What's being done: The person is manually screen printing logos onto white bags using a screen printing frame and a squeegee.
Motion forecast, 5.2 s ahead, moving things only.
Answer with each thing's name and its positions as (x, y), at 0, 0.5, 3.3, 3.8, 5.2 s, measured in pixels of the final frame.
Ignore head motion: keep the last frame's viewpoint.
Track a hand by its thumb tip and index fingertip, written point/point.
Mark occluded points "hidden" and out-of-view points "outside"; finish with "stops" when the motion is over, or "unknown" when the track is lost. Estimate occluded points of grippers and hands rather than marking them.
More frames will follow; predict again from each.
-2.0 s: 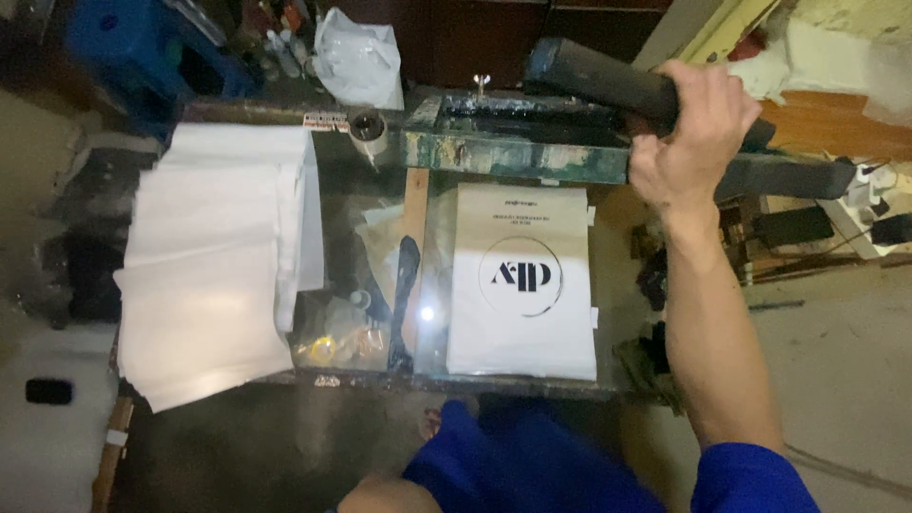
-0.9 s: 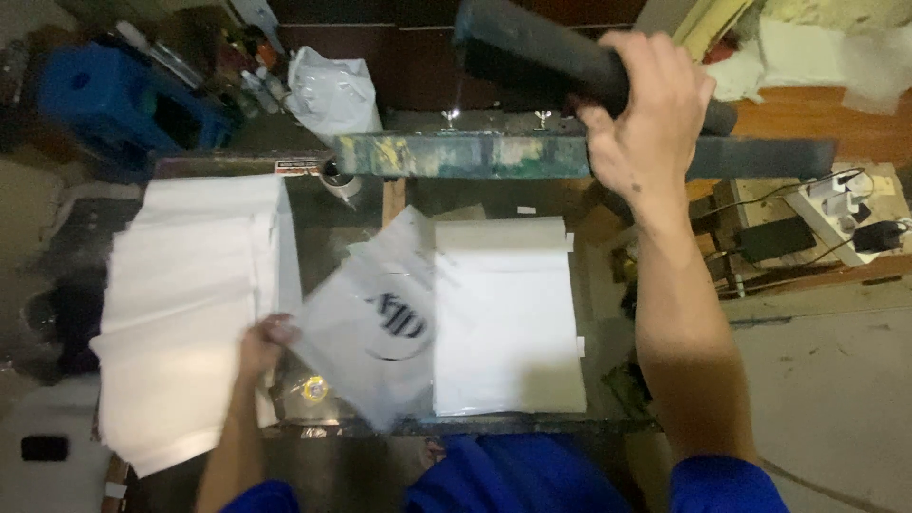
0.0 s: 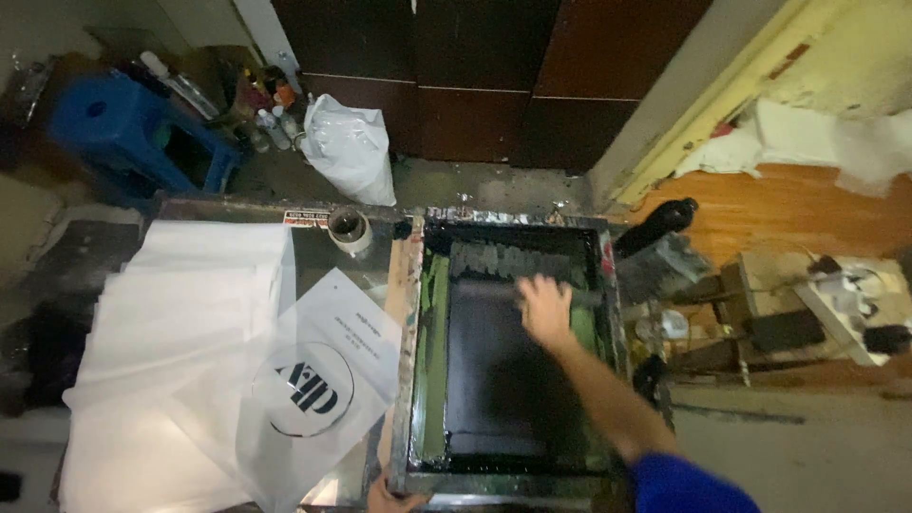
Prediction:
screen printing frame: (510, 356) (507, 343) hidden (528, 298) hidden
black squeegee: (530, 292) (510, 323) hidden (641, 232) hidden
white plastic bag: hidden hidden (309, 367) (249, 426) hidden
left hand: (433, 482)/(399, 464) (430, 485)/(399, 457) (190, 390)/(185, 379) (449, 415)/(424, 415) (443, 428)/(418, 405)
right hand: (525, 301)/(522, 279) (507, 344)/(502, 309) unknown

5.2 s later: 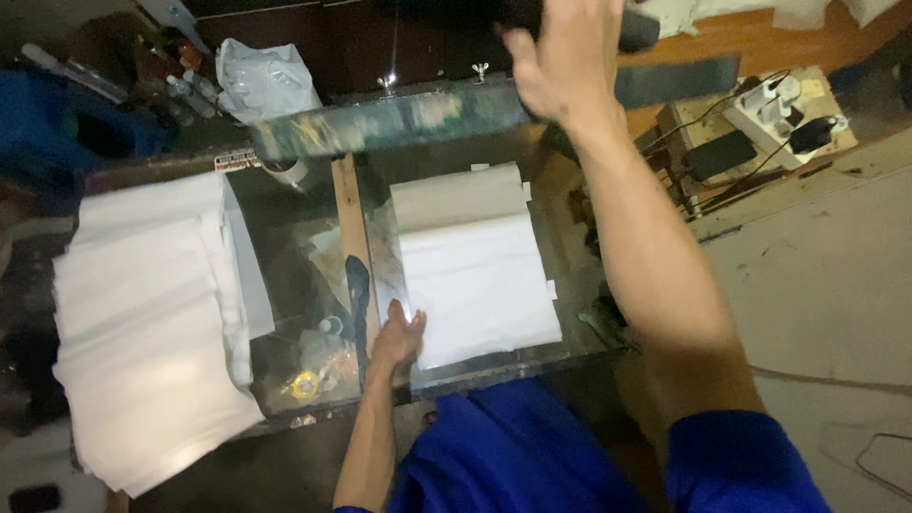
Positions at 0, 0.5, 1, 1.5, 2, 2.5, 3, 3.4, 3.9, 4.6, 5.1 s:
screen printing frame: hidden (464, 228) (470, 225) (457, 218) (432, 154) (448, 172) (461, 187) (456, 219) (463, 214) (458, 188) (429, 135)
black squeegee: hidden (489, 284) (454, 158) (479, 299) (485, 137) (484, 188) (483, 229) (484, 300) (448, 141) (485, 232) (477, 72)
white plastic bag: (475, 265) (475, 265) (475, 265) (475, 265) (475, 265) (434, 267) (278, 313) (278, 313) (278, 313) (278, 313) hidden
white plastic bag: hidden hidden hidden hidden hidden (472, 318) (472, 318) (472, 318) (472, 318) (472, 318) (459, 262)
left hand: (419, 310)/(395, 302) (411, 366)/(396, 372) (389, 347)/(379, 362) (372, 360)/(385, 369) (427, 340)/(413, 319) (348, 321)/(351, 317) (350, 343)/(321, 325) (407, 358)/(380, 356) (408, 356)/(374, 344) (376, 316)/(358, 300) (423, 330)/(418, 328)

